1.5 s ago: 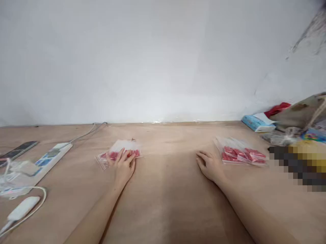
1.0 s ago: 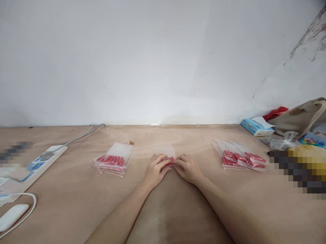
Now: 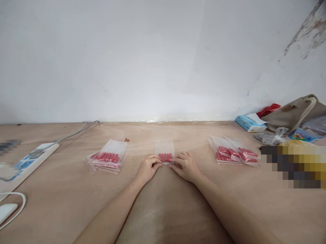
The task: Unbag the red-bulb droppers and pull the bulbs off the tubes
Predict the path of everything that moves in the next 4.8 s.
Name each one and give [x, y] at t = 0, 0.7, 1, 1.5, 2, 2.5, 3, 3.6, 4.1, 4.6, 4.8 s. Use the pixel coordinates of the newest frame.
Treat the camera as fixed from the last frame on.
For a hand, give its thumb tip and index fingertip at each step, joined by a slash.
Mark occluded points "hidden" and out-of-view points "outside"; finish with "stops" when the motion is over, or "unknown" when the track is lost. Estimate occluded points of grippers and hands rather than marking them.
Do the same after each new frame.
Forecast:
clear zip bag: [165, 152] [165, 152] [165, 151] [166, 151] [169, 151] [170, 152] [169, 157] [167, 156] [164, 162] stops
left hand: [162, 164]/[163, 165] [164, 165]/[165, 165] [164, 163]/[165, 164] [164, 161]/[158, 161] [164, 160]/[165, 163] [165, 163]/[164, 168] [161, 162]/[164, 154] [159, 159]/[163, 152] [162, 166]/[161, 159] stops
right hand: [171, 166]/[169, 161] [175, 164]/[173, 164] [169, 162]/[166, 161] [169, 160]/[168, 162] [168, 160]/[165, 159] [172, 156]/[171, 158] [177, 166]/[175, 174] [176, 161]/[172, 158] [172, 170]/[173, 159] [173, 168]/[173, 164] [173, 167]/[173, 165]

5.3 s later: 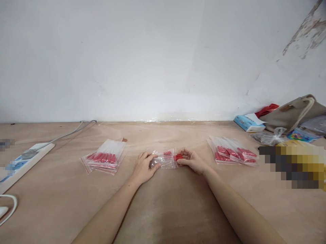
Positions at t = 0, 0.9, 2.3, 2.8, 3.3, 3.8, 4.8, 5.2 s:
clear zip bag: [162, 159] [157, 156] [160, 164] [161, 164] [157, 158] [150, 152] [133, 155] [131, 155]
bunch of red-bulb droppers: [175, 159] [186, 150] [189, 148] stops
pair of red-bulb droppers: [164, 155] [158, 152] [160, 159] [163, 162] [171, 156] [180, 146] stops
left hand: [159, 164]/[158, 156] [153, 158]/[150, 155] [156, 160]/[157, 158] [157, 161]/[159, 157] [157, 162]/[154, 151] [157, 162]/[155, 152] [128, 151]/[129, 146] [115, 152]/[105, 146]
right hand: [178, 160]/[179, 156] [185, 156]/[180, 151] [171, 162]/[170, 162] [170, 164]/[170, 161] [176, 157]/[176, 155] [183, 154]/[178, 152] [188, 150]/[188, 150] [188, 151]/[187, 150]

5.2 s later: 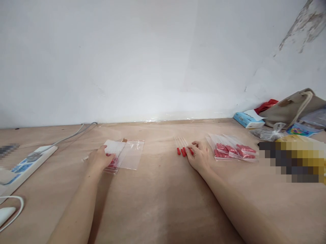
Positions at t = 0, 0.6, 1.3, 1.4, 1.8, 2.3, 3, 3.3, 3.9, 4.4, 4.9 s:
clear zip bag: [111, 152] [131, 153] [164, 153] [164, 152] [164, 152] [164, 152] [164, 153] [163, 158] [165, 170] [163, 171] [164, 173]
right hand: [187, 149]/[187, 148] [184, 150]/[183, 150] [176, 160]/[173, 161] [176, 160]/[174, 160] [174, 163]/[172, 165] [171, 162]/[168, 164] [168, 164]/[168, 166] [174, 169]/[172, 171] [172, 167]/[173, 166] [171, 170]/[171, 166] [173, 169]/[172, 170]

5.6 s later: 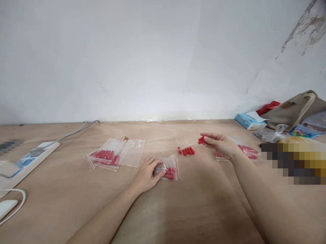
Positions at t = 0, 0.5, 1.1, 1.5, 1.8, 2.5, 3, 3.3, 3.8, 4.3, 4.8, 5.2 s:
pair of red-bulb droppers: [197, 142] [175, 145] stops
red-bulb droppers: [167, 171] [167, 171] [166, 171] [166, 170] [170, 169] [179, 163] [187, 141] [183, 144] stops
red-bulb dropper: hidden hidden hidden [166, 174] [165, 173] [166, 170] [166, 169] [166, 169] [166, 169] [191, 148] [189, 144] [189, 146]
left hand: [165, 171]/[164, 164] [165, 171]/[165, 164] [159, 173]/[166, 164] [160, 176]/[168, 165] [160, 175]/[167, 164] [162, 173]/[166, 163] [163, 174]/[166, 164] [162, 174]/[166, 164] [162, 174]/[167, 164] [162, 173]/[166, 160] [163, 168]/[164, 167] [165, 174]/[171, 162]
right hand: [203, 137]/[200, 135] [175, 151]/[170, 151] [178, 168]/[176, 168] [176, 171]/[168, 171] [179, 169]/[172, 169] [188, 160]/[184, 160] [193, 144]/[190, 142] [183, 148]/[180, 148] [176, 170]/[174, 167] [195, 148]/[194, 147] [191, 148]/[191, 145] [191, 148]/[191, 147]

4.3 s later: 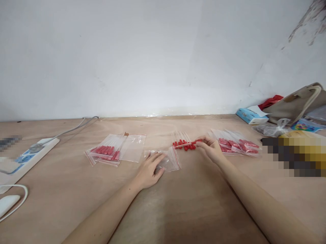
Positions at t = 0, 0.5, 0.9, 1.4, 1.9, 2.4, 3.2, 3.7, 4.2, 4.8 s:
clear zip bag: [164, 161] [164, 162] [165, 168] [160, 169] [132, 148] stops
clear zip bag: [108, 147] [108, 147] [108, 147] [108, 147] [108, 145] [101, 142] [162, 150] stops
left hand: [163, 168]/[167, 155] [164, 163]/[164, 162] [166, 169]/[172, 157] [152, 157]/[153, 157] [118, 141]/[115, 139] [103, 141]/[95, 145] [162, 152]/[154, 143] [166, 161]/[169, 162] [167, 162]/[167, 163] [167, 159]/[167, 162]
right hand: [196, 143]/[195, 142] [191, 144]/[191, 140] [192, 143]/[192, 143] [174, 167]/[171, 162] [176, 164]/[174, 160] [176, 164]/[174, 160] [173, 160]/[171, 160] [173, 160]/[172, 160] [173, 159]/[170, 161] [170, 163]/[168, 164]

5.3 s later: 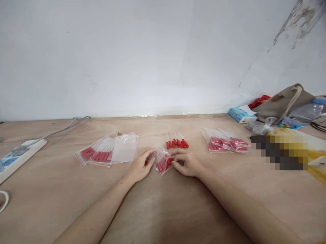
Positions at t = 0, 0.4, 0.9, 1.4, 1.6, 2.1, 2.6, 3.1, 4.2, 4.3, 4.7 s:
pair of red-bulb droppers: hidden [163, 156] [163, 161] [168, 158] [168, 157] [197, 129] [189, 139] stops
left hand: [155, 158]/[158, 152] [159, 165]/[162, 162] [160, 167]/[161, 164] [160, 166]/[161, 161] [159, 165]/[161, 161] [159, 165]/[161, 160] [159, 165]/[161, 160] [159, 165]/[161, 158] [161, 172]/[164, 162] [161, 171]/[163, 161] [159, 166]/[162, 160]
right hand: [174, 163]/[175, 167] [173, 156]/[171, 154] [173, 162]/[170, 159] [174, 157]/[175, 155] [173, 156]/[175, 156] [203, 131]/[204, 129] [191, 145]/[190, 144] [188, 149]/[189, 141] [172, 160]/[171, 166] [172, 160]/[167, 163] [170, 164]/[167, 164]

